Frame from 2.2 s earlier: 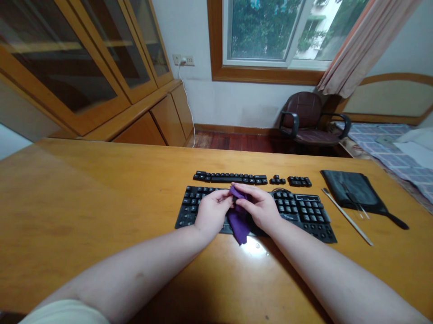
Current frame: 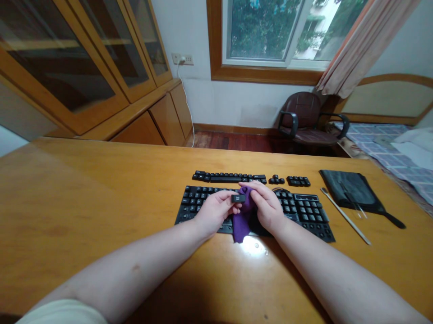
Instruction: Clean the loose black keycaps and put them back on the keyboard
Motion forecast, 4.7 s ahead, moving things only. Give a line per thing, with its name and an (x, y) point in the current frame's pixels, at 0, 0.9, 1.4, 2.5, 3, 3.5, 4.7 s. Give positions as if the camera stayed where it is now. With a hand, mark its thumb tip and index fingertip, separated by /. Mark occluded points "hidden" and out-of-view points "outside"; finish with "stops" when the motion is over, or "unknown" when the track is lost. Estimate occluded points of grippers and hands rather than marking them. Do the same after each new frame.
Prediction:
wide black keycap: (238, 198) (233, 194) (236, 192) (182, 208) (184, 208) (184, 208) hidden
left hand: (240, 197)/(241, 202) (236, 194)/(237, 197) (233, 198)/(238, 187) (183, 209)/(185, 206) (182, 209)/(186, 205) (182, 207)/(186, 203) (189, 225)/(187, 207)
right hand: (252, 193)/(240, 186) (240, 200)/(236, 188) (242, 199)/(240, 192) stops

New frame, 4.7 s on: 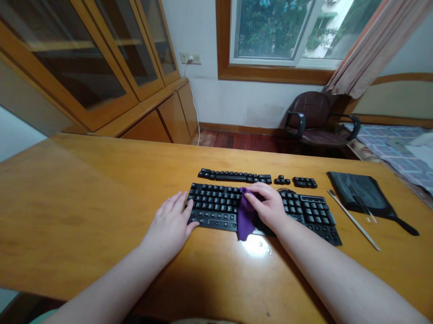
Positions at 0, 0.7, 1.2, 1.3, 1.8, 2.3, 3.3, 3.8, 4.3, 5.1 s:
long black keycap: (206, 171) (206, 171) (206, 170) (206, 169) (206, 168) (211, 156) (240, 195) (239, 193) (241, 191) (241, 196)
left hand: (194, 220)/(193, 204) (199, 167)/(197, 169) (205, 168)/(203, 169) (205, 167)/(203, 168) (207, 165)/(205, 166) (212, 163)/(209, 158) (243, 203)/(237, 191) (239, 198)/(236, 185) (238, 199)/(232, 189) (236, 195)/(232, 191)
right hand: (247, 195)/(244, 193) (246, 195)/(243, 194) (246, 195)/(243, 193) (246, 195)/(243, 193) (247, 195)/(243, 194) (248, 193)/(242, 191) (244, 192)/(242, 183) (244, 191)/(242, 186) (244, 194)/(241, 180) (247, 197)/(243, 185)

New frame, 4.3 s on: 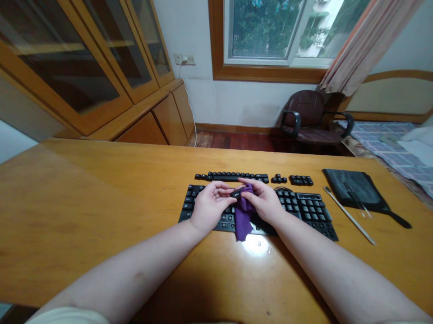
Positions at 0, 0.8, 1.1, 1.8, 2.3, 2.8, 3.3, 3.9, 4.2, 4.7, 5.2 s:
long black keycap: (237, 192) (237, 196) (235, 190) (238, 196) (235, 197) (236, 196) (233, 196) (231, 204) (231, 204) (233, 202) (235, 201)
left hand: (236, 199)/(229, 189) (233, 195)/(229, 192) (231, 194)/(225, 191) (233, 203)/(235, 200) (233, 200)/(229, 196) (233, 199)/(228, 196) (236, 200)/(233, 192) (232, 208)/(233, 199) (233, 206)/(234, 200) (236, 207)/(231, 204) (239, 208)/(235, 201)
right hand: (241, 194)/(238, 180) (244, 197)/(239, 185) (244, 195)/(242, 191) (241, 197)/(238, 187) (240, 198)/(239, 189) (240, 199)/(237, 189) (241, 198)/(240, 191) (231, 208)/(246, 207) (234, 202)/(243, 203) (236, 199)/(243, 197) (236, 198)/(247, 198)

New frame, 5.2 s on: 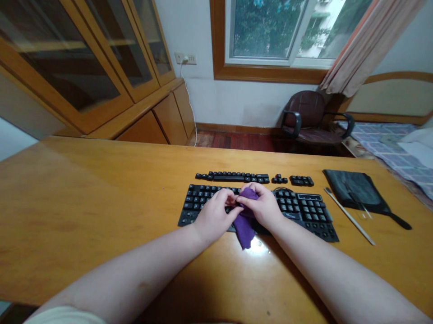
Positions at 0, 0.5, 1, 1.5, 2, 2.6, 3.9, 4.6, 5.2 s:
long black keycap: (235, 201) (235, 195) (237, 197) (200, 202) (190, 214) stops
left hand: (240, 208)/(235, 201) (237, 200)/(234, 194) (236, 203)/(231, 198) (201, 206)/(209, 200) (185, 215)/(191, 210) (183, 216)/(188, 213) (183, 214)/(184, 211) (185, 221)/(190, 217) (201, 180)/(201, 181)
right hand: (237, 198)/(247, 198) (246, 191)/(247, 183) (245, 188)/(249, 185) (251, 184)/(253, 182) (249, 185)/(252, 182) (249, 184)/(252, 182) (248, 185)/(251, 182) (248, 185)/(251, 182) (248, 185)/(251, 186)

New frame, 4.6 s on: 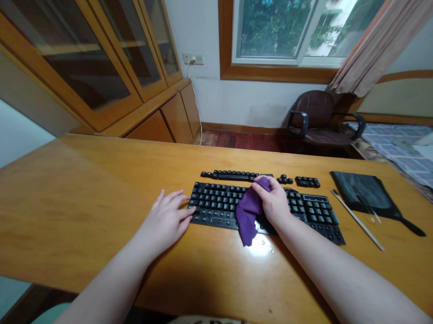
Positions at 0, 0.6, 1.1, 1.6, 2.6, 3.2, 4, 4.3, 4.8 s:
purple cloth: (248, 210) (248, 210) (249, 210) (249, 210) (249, 210) (246, 213) (246, 220) stops
small black keycap: (216, 171) (216, 171) (216, 171) (217, 168) (217, 161) (239, 194) (240, 198) (237, 195) (239, 194)
left hand: (190, 217)/(195, 213) (206, 178)/(207, 179) (215, 170)/(215, 169) (217, 169)/(217, 169) (215, 164)/(217, 162) (234, 199)/(235, 190) (238, 203)/(238, 190) (235, 199)/(237, 187) (235, 197)/(237, 190)
right hand: (253, 184)/(256, 181) (253, 184)/(256, 185) (253, 185)/(257, 186) (253, 185)/(256, 186) (255, 183)/(258, 185) (249, 189)/(248, 189) (243, 197)/(241, 196) (242, 195)/(241, 196) (242, 197)/(244, 196)

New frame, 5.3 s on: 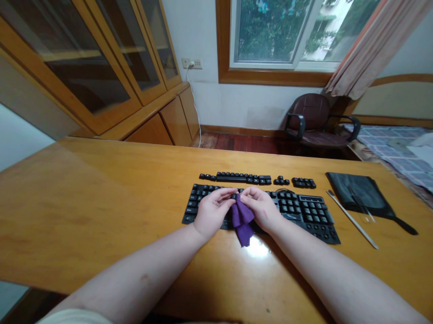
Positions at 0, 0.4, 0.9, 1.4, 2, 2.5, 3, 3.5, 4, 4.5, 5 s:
small black keycap: (235, 196) (236, 197) (238, 199) (234, 196) (234, 199) (233, 193) (210, 195) (203, 213) stops
left hand: (233, 200)/(236, 191) (233, 201)/(238, 190) (234, 202)/(241, 188) (231, 199)/(236, 190) (232, 203)/(231, 200) (229, 197)/(230, 192) (209, 200)/(214, 194) (200, 215)/(205, 210) (199, 214)/(204, 214) (199, 216)/(202, 216) (198, 227)/(201, 197)
right hand: (240, 198)/(242, 199) (242, 193)/(245, 197) (243, 199)/(248, 201) (241, 195)/(248, 199) (238, 198)/(244, 196) (247, 188)/(248, 185) stops

